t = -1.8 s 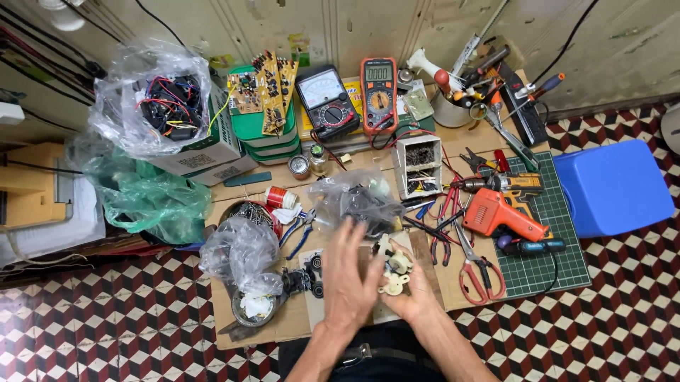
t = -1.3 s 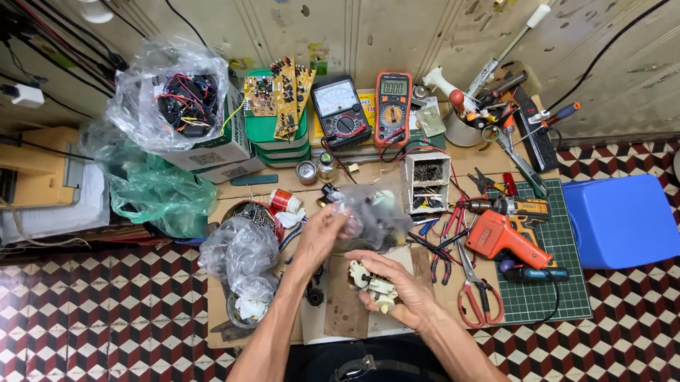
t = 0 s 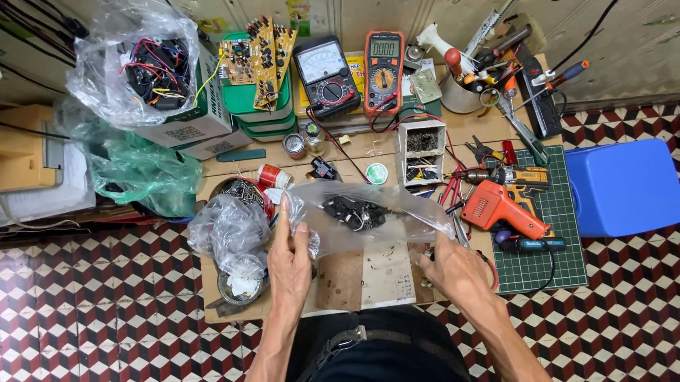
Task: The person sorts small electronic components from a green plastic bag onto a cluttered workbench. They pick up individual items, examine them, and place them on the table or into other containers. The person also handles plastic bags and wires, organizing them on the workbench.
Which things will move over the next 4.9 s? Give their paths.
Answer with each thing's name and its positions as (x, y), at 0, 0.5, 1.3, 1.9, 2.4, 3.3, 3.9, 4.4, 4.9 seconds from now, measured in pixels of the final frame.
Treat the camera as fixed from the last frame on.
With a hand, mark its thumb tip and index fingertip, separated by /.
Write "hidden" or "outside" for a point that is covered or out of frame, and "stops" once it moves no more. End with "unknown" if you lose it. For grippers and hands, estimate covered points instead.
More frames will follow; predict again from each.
cream and green timer switch: (428, 258) (430, 241) (403, 274) (338, 229) (242, 121) (155, 75) (269, 164) (259, 187) (288, 201)
clear bag of black parts: (359, 215) (358, 210) (356, 205) (335, 175) stops
clear bag of red-wired components: (147, 70) (147, 70) (147, 70) (147, 70) (110, 61) (137, 46) (58, 156) (139, 178) (256, 166)
left hand: (304, 226)/(282, 196) (307, 236)/(280, 195) (321, 255)/(299, 218) (98, 111)/(56, 109) (73, 112)/(93, 103) (109, 49)/(98, 28) (24, 148)/(29, 134) (141, 194)/(113, 172) (234, 164)/(246, 160)
right hand: (423, 259)/(442, 234) (421, 242)/(453, 194) (390, 260)/(386, 218) (338, 204)/(320, 211) (232, 89)/(232, 102) (124, 55)/(131, 57) (264, 134)/(262, 142) (251, 161)/(251, 173) (279, 178)/(293, 174)

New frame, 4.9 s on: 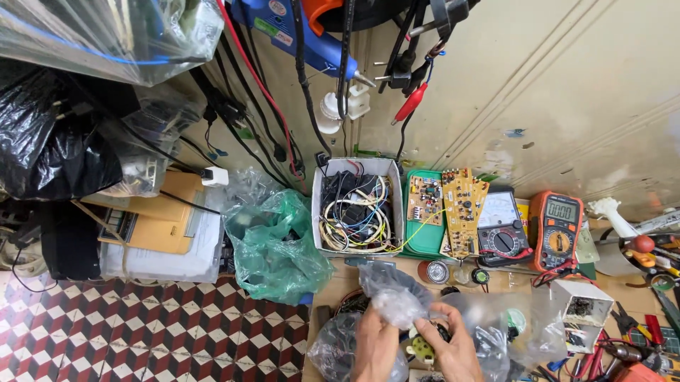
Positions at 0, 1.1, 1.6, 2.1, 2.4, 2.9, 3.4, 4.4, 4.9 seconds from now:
cream and green timer switch: (423, 346) (409, 370) (409, 368) (412, 369) (416, 374) (415, 378) outside outside outside
clear bag of red-wired components: (395, 297) (403, 332) (404, 325) (406, 324) (411, 327) (408, 334) (411, 338) outside (443, 347)
small black component: hidden hidden hidden hidden hidden hidden (350, 246) (529, 304) hidden
left hand: (394, 306)/(399, 298) (340, 186)/(346, 166) (342, 198)/(340, 183) (340, 198)/(334, 181) (347, 201)/(340, 188) (346, 207)/(346, 189) (363, 258)/(367, 248) (532, 314)/(522, 301) (319, 257)/(318, 246)
right hand: (421, 320)/(426, 313) (425, 369)/(417, 363) (410, 374)/(400, 365) (410, 380)/(404, 364) (422, 357)/(418, 336) (417, 360)/(414, 337) (421, 365)/(418, 352) outside outside/(455, 358)

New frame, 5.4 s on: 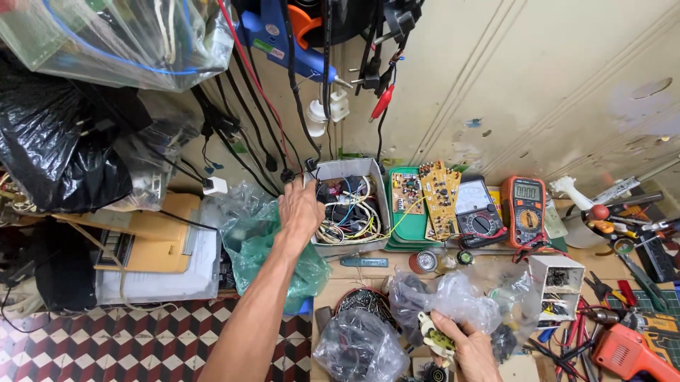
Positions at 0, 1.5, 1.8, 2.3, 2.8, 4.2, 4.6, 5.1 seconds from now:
cream and green timer switch: (437, 338) (430, 347) (431, 347) (425, 334) (416, 324) (419, 341) (416, 333) (431, 330)
clear bag of red-wired components: (436, 300) (431, 304) (430, 305) (424, 298) (419, 295) (425, 305) (421, 297) (417, 293)
black box capacitor with leads: hidden hidden hidden hidden hidden (350, 194) (350, 190) (365, 207)
left hand: (318, 203)/(312, 180) (293, 227)/(307, 220) (319, 190)/(323, 182) (328, 207)/(308, 210) (342, 224)/(346, 221) (357, 221)/(352, 214) (357, 200)/(338, 186) (367, 222)/(352, 197)
right hand: (437, 316)/(432, 318) (427, 326)/(424, 329) (428, 326)/(426, 328) (421, 313)/(419, 316) (411, 307)/(409, 317) (414, 322)/(413, 325) (413, 315)/(411, 315) (426, 310)/(432, 300)

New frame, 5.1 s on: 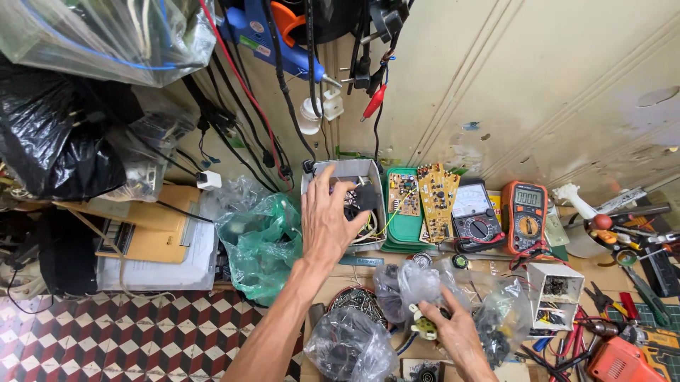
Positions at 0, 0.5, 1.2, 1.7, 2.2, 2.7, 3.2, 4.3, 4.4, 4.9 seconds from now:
cream and green timer switch: (425, 324) (416, 347) outside (504, 358) (526, 302) (387, 343) (333, 304) (321, 273) stops
clear bag of red-wired components: (414, 288) (429, 288) (414, 287) stops
black box capacitor with leads: (363, 198) (415, 289) (466, 344) (525, 326) (546, 291) hidden hidden hidden hidden hidden
coiled cream cable: (362, 223) (362, 223) (362, 223) (362, 223) (362, 223) (362, 223) (362, 223) (362, 223) (362, 223) (342, 207)
left hand: (365, 214)/(351, 187) (392, 298)/(404, 272) (421, 329)/(428, 296) (415, 330)/(412, 306) (403, 362)/(400, 346) (366, 320)/(380, 299) (318, 280)/(334, 268) (341, 264)/(332, 241) stops
right hand: (421, 304)/(429, 295) (407, 315)/(415, 273) (464, 360)/(476, 321) (513, 339)/(522, 315) (533, 293)/(539, 282) (401, 321)/(383, 310) (359, 229)/(360, 214) (356, 195)/(359, 176) (353, 198)/(354, 171) (367, 227)/(364, 221)

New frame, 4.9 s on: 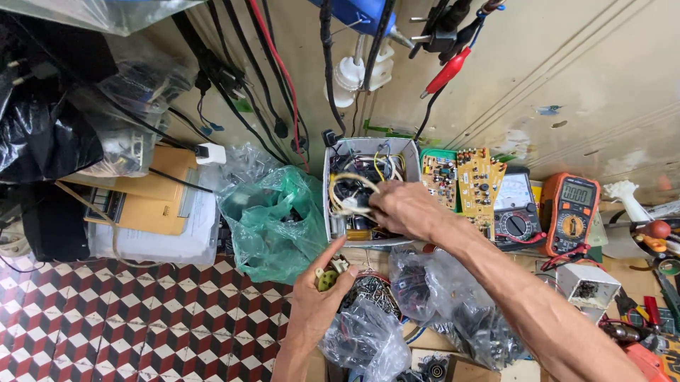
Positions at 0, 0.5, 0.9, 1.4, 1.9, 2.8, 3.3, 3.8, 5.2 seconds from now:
coiled cream cable: (356, 195) (383, 135) (386, 133) (390, 136) (355, 232) (347, 256) (275, 287) stops
right hand: (382, 219)/(379, 211) (399, 167)/(400, 156) (402, 164)/(402, 154) (405, 165)/(406, 158) (402, 231)/(393, 224) (394, 222)/(383, 216) (373, 193)/(381, 166) (365, 191)/(372, 174) (398, 153)/(390, 147)

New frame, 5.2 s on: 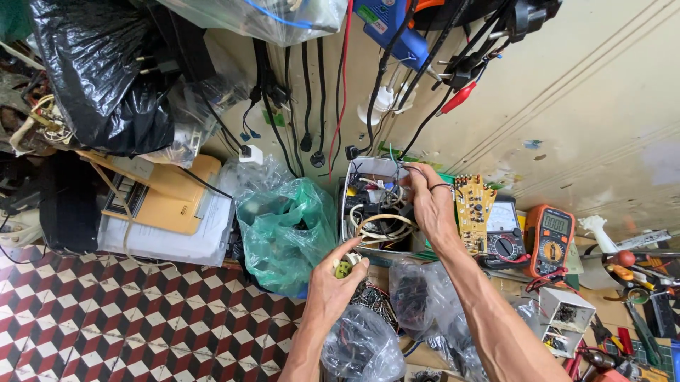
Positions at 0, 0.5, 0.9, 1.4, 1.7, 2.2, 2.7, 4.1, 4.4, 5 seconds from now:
cream and green timer switch: (345, 266) (346, 264) (346, 265) (345, 266) (345, 264) (344, 262) (346, 262) (349, 263) (343, 262) (360, 353)
dark rectangular capacitor: hidden hidden hidden hidden hidden hidden hidden hidden (419, 185) (504, 378)
left hand: (365, 262)/(358, 238) (365, 261)/(359, 239) (366, 263)/(360, 241) (364, 263)/(359, 241) (363, 262)/(358, 240) (364, 260)/(357, 238) (364, 259)/(359, 237) (368, 259)/(361, 237) (365, 258)/(358, 237) (357, 327)/(366, 316)
right hand: (413, 173)/(405, 168) (416, 179)/(414, 185) (371, 195)/(369, 190) (374, 218)/(388, 211) (373, 212)/(387, 205) (419, 193)/(429, 180) (372, 199)/(374, 195) (373, 207)/(394, 211) (423, 195)/(417, 201) outside/(477, 374)

